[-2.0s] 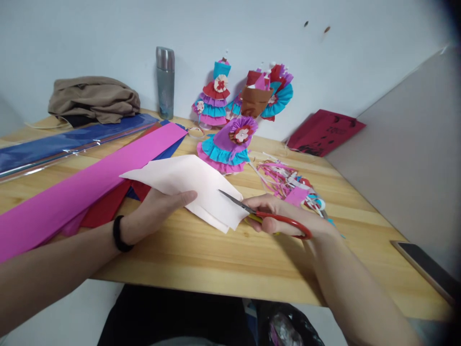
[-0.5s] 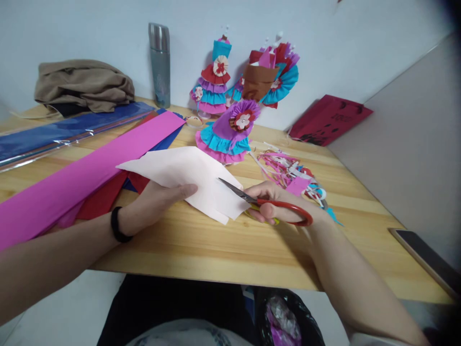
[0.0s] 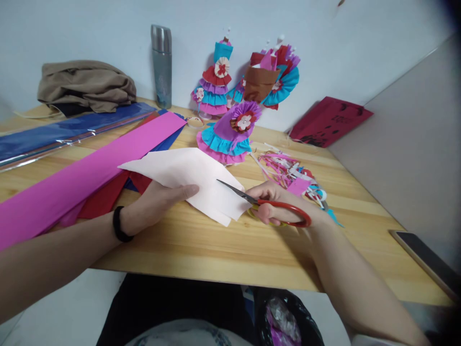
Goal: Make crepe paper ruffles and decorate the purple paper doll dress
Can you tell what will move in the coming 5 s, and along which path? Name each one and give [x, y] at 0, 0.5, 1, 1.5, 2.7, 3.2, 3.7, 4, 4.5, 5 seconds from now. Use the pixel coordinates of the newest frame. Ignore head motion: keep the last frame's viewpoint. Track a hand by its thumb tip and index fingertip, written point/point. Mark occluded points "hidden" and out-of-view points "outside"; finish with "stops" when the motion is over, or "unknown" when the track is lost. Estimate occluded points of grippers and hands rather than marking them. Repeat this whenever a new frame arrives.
pale pink crepe paper sheet: [193, 175] [191, 176] [177, 164] [188, 172] [184, 168] [185, 170] [185, 171] [185, 171] [181, 165] [167, 146]
red and yellow handled scissors: [259, 203] [260, 202] [261, 205] [260, 205] [260, 206] [256, 206] [256, 205] [254, 205] [268, 211] [270, 198]
left hand: [203, 184]/[201, 165] [178, 152]/[189, 155] [184, 160]/[182, 158] [186, 162]/[187, 157] [190, 160]/[187, 160] unknown
right hand: [249, 216]/[242, 217] [250, 213]/[250, 217] [261, 221]/[254, 220] [255, 222]/[251, 220] [260, 223]/[249, 219] [254, 223]/[242, 220] [260, 220]/[249, 220] [256, 220]/[244, 220] [255, 225]/[241, 220] [266, 230]/[236, 202]

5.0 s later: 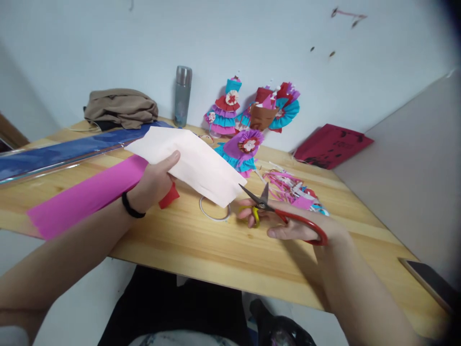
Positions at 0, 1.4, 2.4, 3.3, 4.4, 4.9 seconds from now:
pale pink crepe paper sheet: [188, 161] hidden [186, 159] [195, 167] [197, 172] [204, 182]
red and yellow handled scissors: [272, 210] [299, 225] [266, 208] [264, 225] [263, 220] [268, 220]
right hand: [268, 238]/[242, 212] [300, 224]/[299, 218] [269, 207]/[269, 203] [255, 244]/[265, 236] [264, 234]/[260, 229] [262, 234]/[257, 227]

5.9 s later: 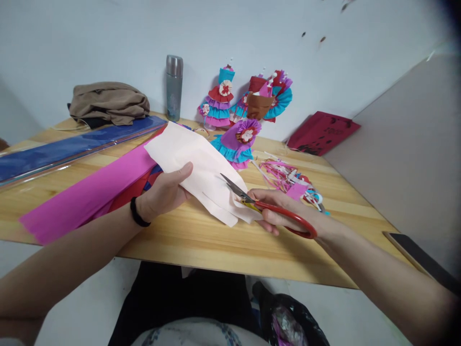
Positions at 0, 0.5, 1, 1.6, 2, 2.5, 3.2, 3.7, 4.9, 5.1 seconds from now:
red and yellow handled scissors: [258, 205] [254, 204] [253, 207] [252, 207] [250, 206] [249, 206] [246, 202] stops
left hand: [198, 161]/[207, 150] [199, 161]/[209, 154] [183, 148]/[203, 150] [195, 156]/[206, 152] [195, 155]/[209, 154] [190, 153]/[207, 154] [195, 156]/[212, 157] [196, 157]/[209, 156] [196, 160]/[207, 151] [198, 161]/[208, 152]
right hand: [261, 216]/[253, 214] [251, 224]/[251, 213] [248, 221]/[258, 214] [252, 226]/[255, 217] [249, 224]/[252, 215] [250, 219]/[254, 216] [245, 219]/[247, 213] [241, 221]/[250, 212] [246, 209]/[245, 211] [245, 213]/[245, 212]

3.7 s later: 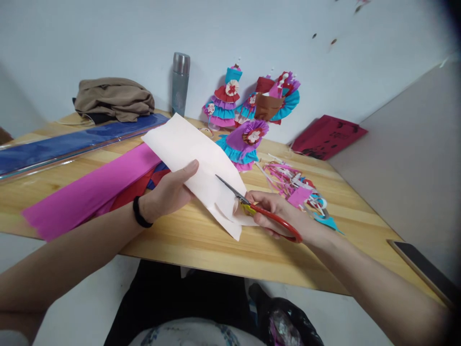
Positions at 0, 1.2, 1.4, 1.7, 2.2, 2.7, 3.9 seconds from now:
red and yellow handled scissors: [251, 206] [251, 202] [251, 203] [250, 203] [250, 202] [249, 204] [279, 215]
left hand: [203, 156]/[215, 156] [203, 159]/[212, 150] [204, 160]/[214, 152] [203, 160]/[212, 149] [198, 154]/[206, 144] [200, 157]/[207, 148] [189, 150]/[198, 144]
right hand: [247, 223]/[255, 214] [253, 212]/[249, 213] [252, 216]/[249, 214] [245, 221]/[252, 215] [245, 220]/[253, 213] [252, 218]/[250, 217] [292, 220]/[272, 235]

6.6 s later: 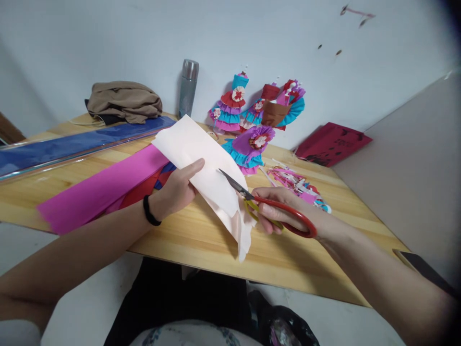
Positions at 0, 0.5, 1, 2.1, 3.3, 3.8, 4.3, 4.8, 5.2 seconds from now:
red and yellow handled scissors: [255, 201] [255, 200] [253, 200] [252, 199] [249, 199] [247, 196] stops
right hand: [256, 210]/[261, 218] [252, 207]/[260, 215] [247, 211]/[259, 212] [252, 211]/[258, 215] [246, 211]/[254, 212] [247, 207]/[252, 212] [238, 206]/[250, 209] [244, 208]/[250, 213] [238, 209]/[249, 209]

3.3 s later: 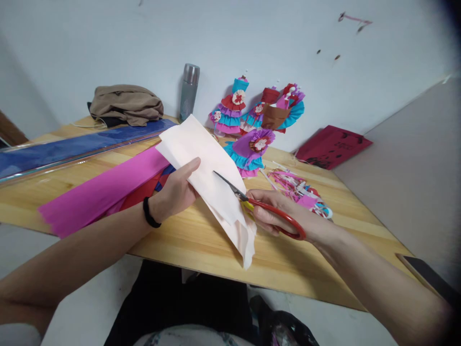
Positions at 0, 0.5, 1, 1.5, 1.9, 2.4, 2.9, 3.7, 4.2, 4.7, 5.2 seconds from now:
pale pink crepe paper sheet: [211, 181] [212, 183] [212, 184] [213, 186] [213, 187] [213, 187] [214, 186] [215, 189] [216, 189] [220, 193] [220, 194]
red and yellow handled scissors: [249, 202] [247, 199] [245, 198] [247, 199] [246, 198] [245, 198] [245, 197] [242, 193] [246, 195] [242, 189] [241, 189]
left hand: [203, 156]/[212, 154] [205, 158]/[214, 154] [205, 158]/[216, 152] [205, 160]/[214, 151] [207, 160]/[216, 153] [206, 159]/[214, 158] [206, 160]/[213, 161] [208, 160]/[218, 156] [203, 160]/[213, 156] [214, 164]/[220, 164] [213, 166]/[218, 167]
right hand: [246, 214]/[254, 215] [247, 210]/[252, 215] [238, 209]/[250, 212] [244, 211]/[250, 216] [238, 212]/[249, 212] [244, 216]/[240, 197] [245, 205]/[241, 197] [237, 206]/[240, 196] [246, 200]/[244, 202] [237, 199]/[237, 197] [234, 198]/[239, 197]

